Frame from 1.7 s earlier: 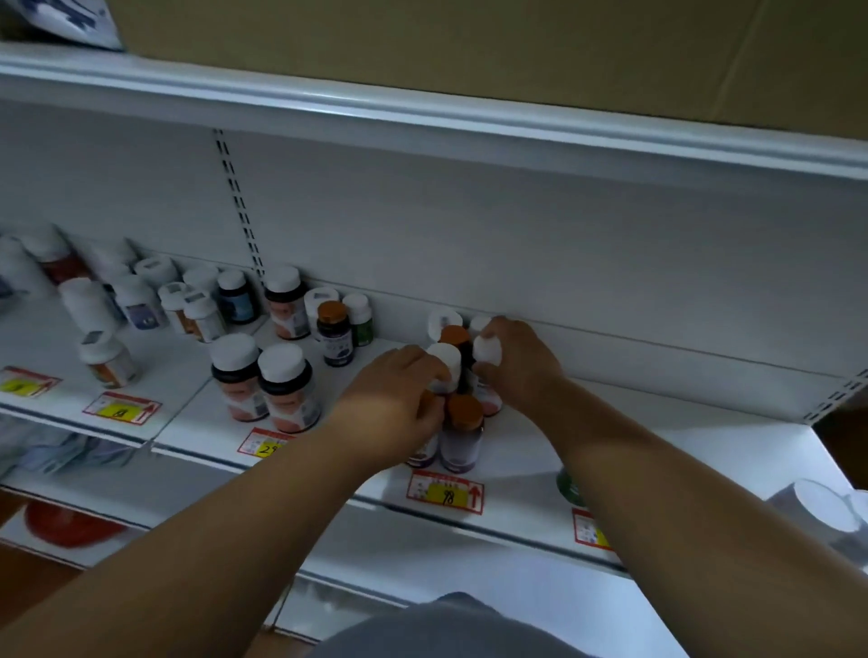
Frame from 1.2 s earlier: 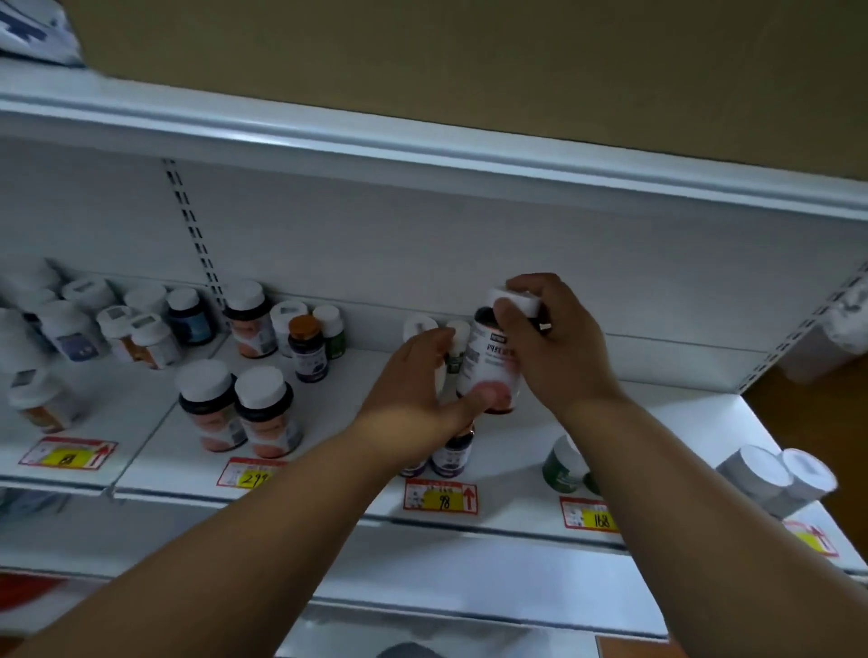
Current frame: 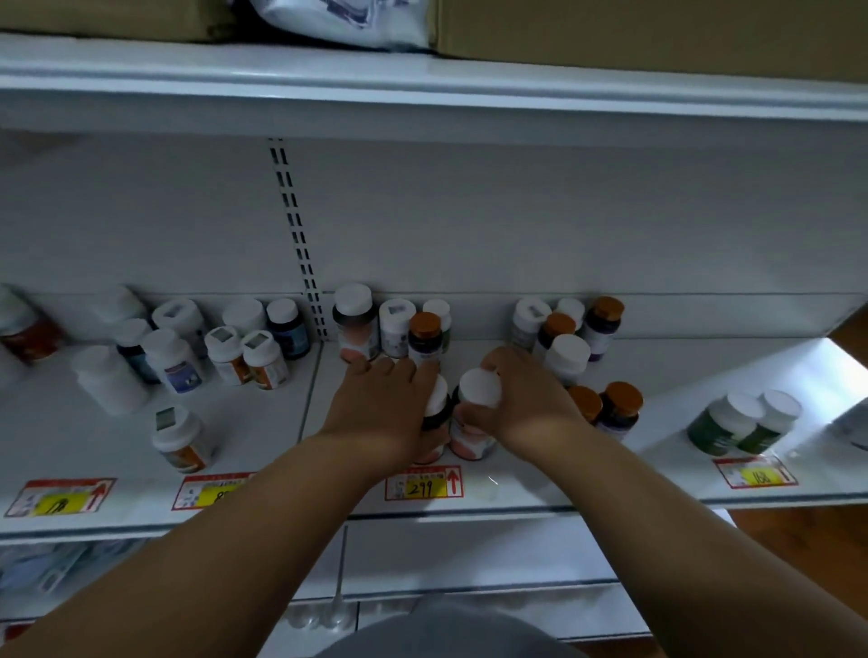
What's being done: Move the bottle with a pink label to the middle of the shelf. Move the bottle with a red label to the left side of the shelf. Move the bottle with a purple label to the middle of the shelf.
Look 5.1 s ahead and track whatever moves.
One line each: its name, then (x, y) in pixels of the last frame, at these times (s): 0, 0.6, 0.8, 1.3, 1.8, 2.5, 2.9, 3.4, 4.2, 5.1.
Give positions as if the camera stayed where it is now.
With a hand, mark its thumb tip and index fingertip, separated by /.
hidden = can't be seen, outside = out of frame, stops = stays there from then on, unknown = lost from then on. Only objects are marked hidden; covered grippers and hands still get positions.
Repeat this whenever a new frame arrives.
white bottle with red label: (566, 360) (558, 366) (559, 365) (540, 329) (366, 429) (5, 494) (33, 422) (45, 425) stops
left hand: (452, 424)/(434, 359) (509, 394)/(482, 329) (520, 384)/(495, 331) (532, 379)/(498, 309) (418, 511)/(392, 460) outside (25, 510)/(17, 446) (28, 486)/(27, 454) outside (468, 444)/(472, 395)
right hand: (456, 407)/(482, 373) (567, 344)/(554, 319) (568, 348)/(556, 330) (572, 250)/(559, 273) (357, 344)/(345, 361) outside outside outside/(10, 399) outside (492, 427)/(500, 405)

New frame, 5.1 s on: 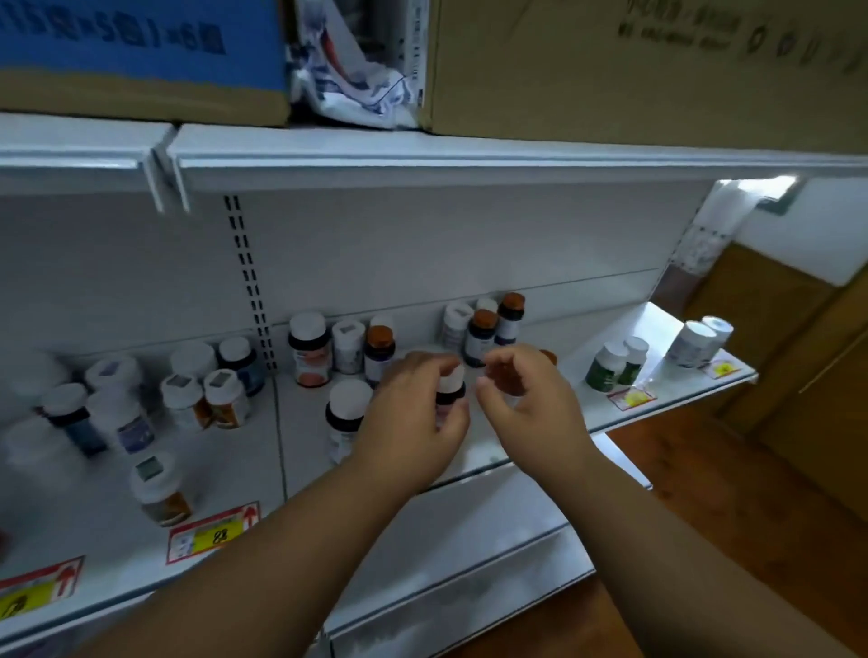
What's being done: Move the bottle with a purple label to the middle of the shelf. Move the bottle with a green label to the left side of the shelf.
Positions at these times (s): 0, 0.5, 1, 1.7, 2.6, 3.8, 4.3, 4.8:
purple-label bottle with orange cap: (479, 338) (483, 336) (493, 323) (556, 378) (559, 371) stops
purple-label bottle with orange cap: (509, 319) (509, 319) (509, 319) (509, 319) (527, 309) (495, 341) (498, 353) (498, 353)
left hand: (462, 398)/(455, 364) (509, 349)/(495, 321) (526, 344)/(510, 315) (555, 379)/(539, 360) (545, 323)/(511, 301) (526, 385)/(528, 371) (532, 371)/(530, 365) (528, 348)/(524, 338)
right hand: (479, 378)/(481, 361) (497, 320)/(494, 318) (503, 309)/(500, 295) (558, 364)/(547, 341) (528, 295)/(527, 286) (499, 337)/(496, 328) (494, 313)/(493, 322) (490, 312)/(487, 298)

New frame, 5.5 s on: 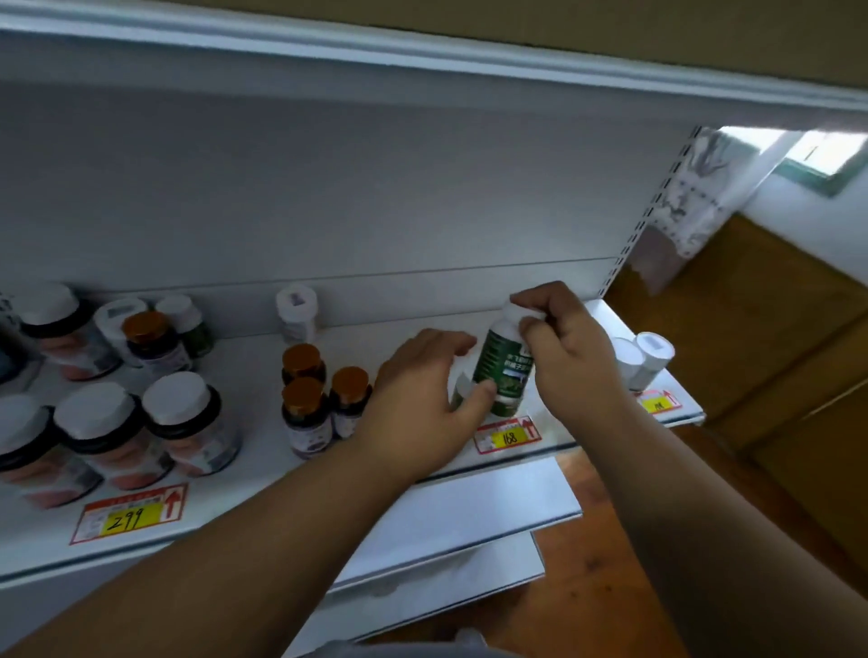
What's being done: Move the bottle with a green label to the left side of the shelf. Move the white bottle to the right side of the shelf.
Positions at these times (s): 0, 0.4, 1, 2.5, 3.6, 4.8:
white bottle with green label: (506, 358) (560, 341) (547, 376) stops
white bottle with gold-trimmed label: (298, 312) (298, 312) (298, 312) (303, 297) (476, 355) hidden
left hand: (491, 383)/(475, 340) (536, 389)/(511, 338) (533, 387)/(507, 337) (283, 313)/(275, 295) (520, 387)/(461, 363) unknown
right hand: (526, 312)/(515, 303) (571, 320)/(576, 310) (546, 365)/(550, 349) (282, 223)/(309, 270) (491, 310)/(475, 312) unknown

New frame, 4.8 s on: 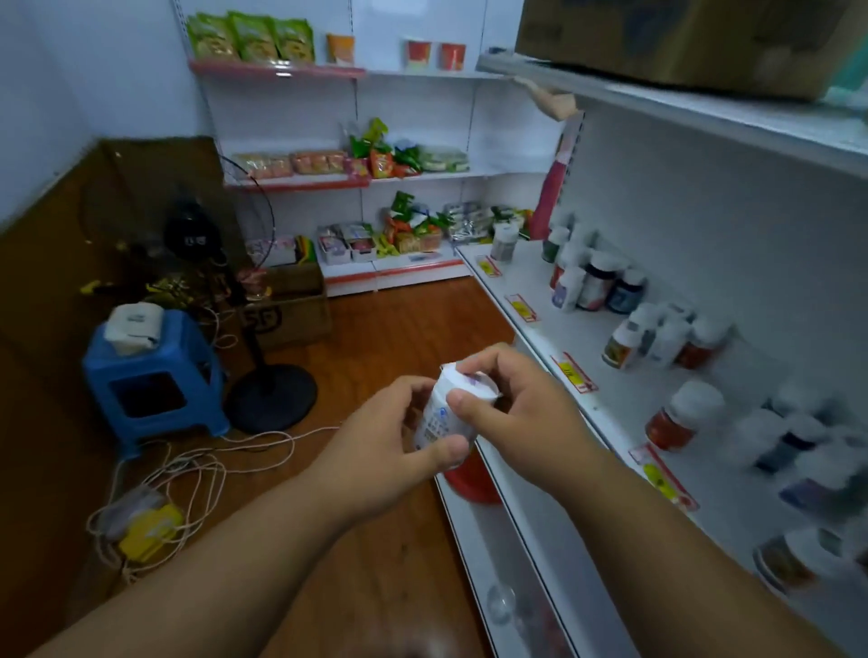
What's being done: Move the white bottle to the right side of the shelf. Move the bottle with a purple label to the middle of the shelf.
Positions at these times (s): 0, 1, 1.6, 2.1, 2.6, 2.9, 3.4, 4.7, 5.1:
white bottle with gold-trimmed label: (453, 411) (501, 222) (501, 232) (498, 227) (495, 221) hidden hidden hidden hidden
left hand: (473, 440)/(453, 384) (489, 228)/(496, 219) (493, 250)/(523, 233) (496, 222)/(517, 210) (560, 356)/(591, 351) (653, 510)/(704, 511) outside unknown
right hand: (454, 393)/(459, 373) (502, 225)/(511, 218) (503, 244)/(515, 234) (511, 233)/(531, 221) (581, 357)/(614, 354) (694, 528)/(750, 538) outside unknown

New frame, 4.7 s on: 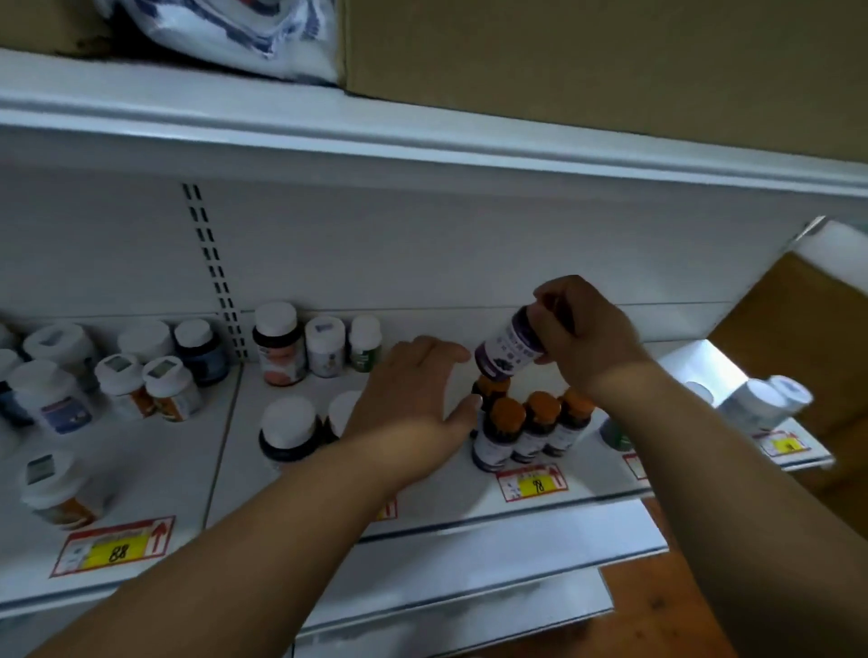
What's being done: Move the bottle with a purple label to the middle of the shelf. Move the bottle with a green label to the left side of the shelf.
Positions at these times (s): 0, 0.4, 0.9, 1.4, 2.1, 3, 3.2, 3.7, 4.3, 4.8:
purple-label bottle with orange cap: (517, 341) (555, 350) (528, 371) (519, 384) hidden (517, 378) stops
white bottle with green label: (364, 343) (364, 343) (364, 343) (364, 343) (364, 351) (661, 391) (749, 383) (641, 363) (612, 381) (612, 381)
left hand: (476, 394)/(467, 346) (578, 375)/(540, 327) (580, 393)/(513, 364) (581, 392)/(516, 347) (365, 374)/(323, 319) (686, 410)/(667, 373) (748, 416)/(707, 376) (651, 424)/(655, 411) (637, 426)/(646, 414) (640, 430)/(648, 411)
right hand: (532, 303)/(536, 297) (578, 314)/(568, 299) (530, 357)/(521, 348) (514, 358)/(503, 347) (361, 327)/(364, 312) (692, 352)/(690, 339) (775, 346)/(774, 337) (658, 351)/(649, 337) (671, 407)/(646, 369) (667, 421)/(659, 394)

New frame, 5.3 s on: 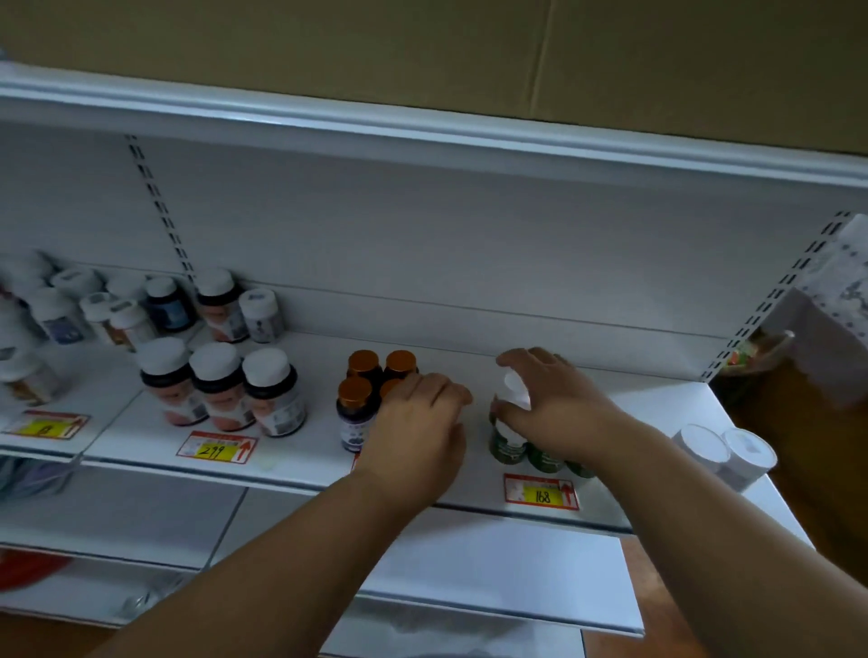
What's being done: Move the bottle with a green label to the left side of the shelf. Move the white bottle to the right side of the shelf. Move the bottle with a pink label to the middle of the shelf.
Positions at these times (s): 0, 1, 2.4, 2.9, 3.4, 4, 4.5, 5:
white bottle with dark-trimmed label: (262, 315) (248, 315) (621, 630) outside (831, 467) (854, 462) outside hidden
left hand: (455, 427)/(467, 408) (119, 343)/(119, 325) (559, 640)/(583, 550) (799, 560)/(785, 513) (765, 477)/(732, 411) (786, 475)/(725, 407) (487, 468)/(454, 430) (83, 435)/(69, 406)
right hand: (489, 401)/(494, 351) (244, 308)/(251, 298) (660, 598)/(643, 542) outside (802, 455)/(819, 437) (790, 462)/(790, 418) (507, 426)/(498, 388) (121, 354)/(118, 328)

